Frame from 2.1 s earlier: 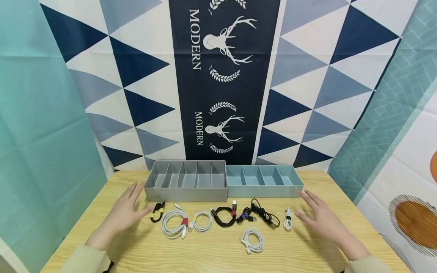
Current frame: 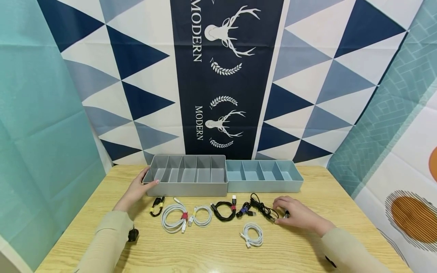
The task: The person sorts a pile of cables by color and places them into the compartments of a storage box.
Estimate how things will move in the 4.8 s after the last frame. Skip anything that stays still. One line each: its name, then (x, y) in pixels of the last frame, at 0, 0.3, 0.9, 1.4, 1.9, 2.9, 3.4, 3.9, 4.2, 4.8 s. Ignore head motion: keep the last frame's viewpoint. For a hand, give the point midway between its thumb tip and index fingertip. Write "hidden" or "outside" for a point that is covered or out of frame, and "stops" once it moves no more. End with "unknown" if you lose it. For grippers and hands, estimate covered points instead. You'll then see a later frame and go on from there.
thin black bundled cable: (264, 209) (263, 208) (262, 206) (261, 202) (263, 203) (272, 194) (268, 179) (259, 170) (254, 167) (245, 165)
right hand: (280, 216) (280, 216) (282, 212) (286, 204) (286, 200) (285, 185) (281, 168) (271, 158) (266, 156) (256, 153)

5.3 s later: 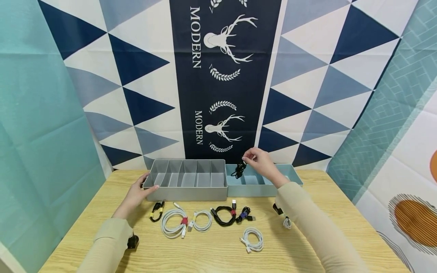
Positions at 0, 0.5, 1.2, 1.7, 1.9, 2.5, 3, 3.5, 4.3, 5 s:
thin black bundled cable: (239, 170) (238, 174) (238, 176) (238, 176) (238, 176) (237, 177) (237, 181) stops
right hand: (250, 159) (249, 163) (250, 167) (251, 167) (251, 168) (253, 167) (256, 162) (261, 160) (265, 169) (256, 191)

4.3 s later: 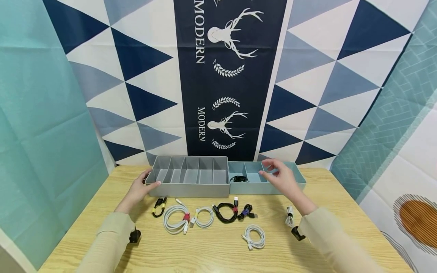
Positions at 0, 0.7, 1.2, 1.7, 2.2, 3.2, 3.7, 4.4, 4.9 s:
black cable with blue tie: (246, 212) (246, 212) (246, 212) (246, 212) (246, 212) (247, 212) (249, 207) (254, 199) (258, 191)
right hand: (268, 167) (259, 189) (258, 204) (257, 211) (255, 212) (257, 212) (259, 207) (264, 200) (268, 191)

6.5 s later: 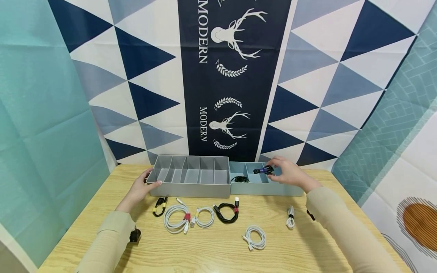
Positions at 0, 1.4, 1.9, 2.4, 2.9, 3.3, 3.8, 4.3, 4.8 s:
black cable with blue tie: (264, 171) (263, 173) (262, 172) (262, 171) (261, 174) (261, 174) (261, 179) stops

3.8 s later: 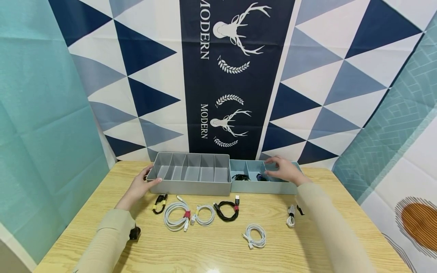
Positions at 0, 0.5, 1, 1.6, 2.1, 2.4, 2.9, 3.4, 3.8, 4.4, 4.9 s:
right hand: (273, 168) (275, 167) (276, 166) (276, 167) (272, 169) (267, 172) (260, 178) (252, 186) (246, 195) (240, 206) (237, 210)

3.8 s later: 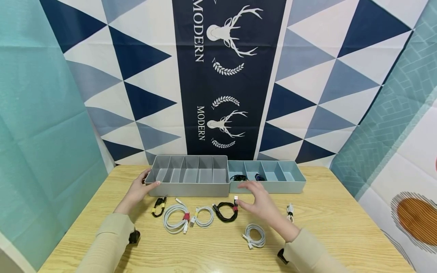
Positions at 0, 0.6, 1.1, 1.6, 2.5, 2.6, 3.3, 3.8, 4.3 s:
black coiled cable with red tie: (225, 212) (225, 212) (225, 212) (226, 212) (226, 211) (226, 211) (228, 206) (231, 205) (235, 204)
right hand: (244, 195) (238, 206) (235, 210) (236, 214) (240, 219) (240, 219) (240, 208) (243, 203) (245, 198)

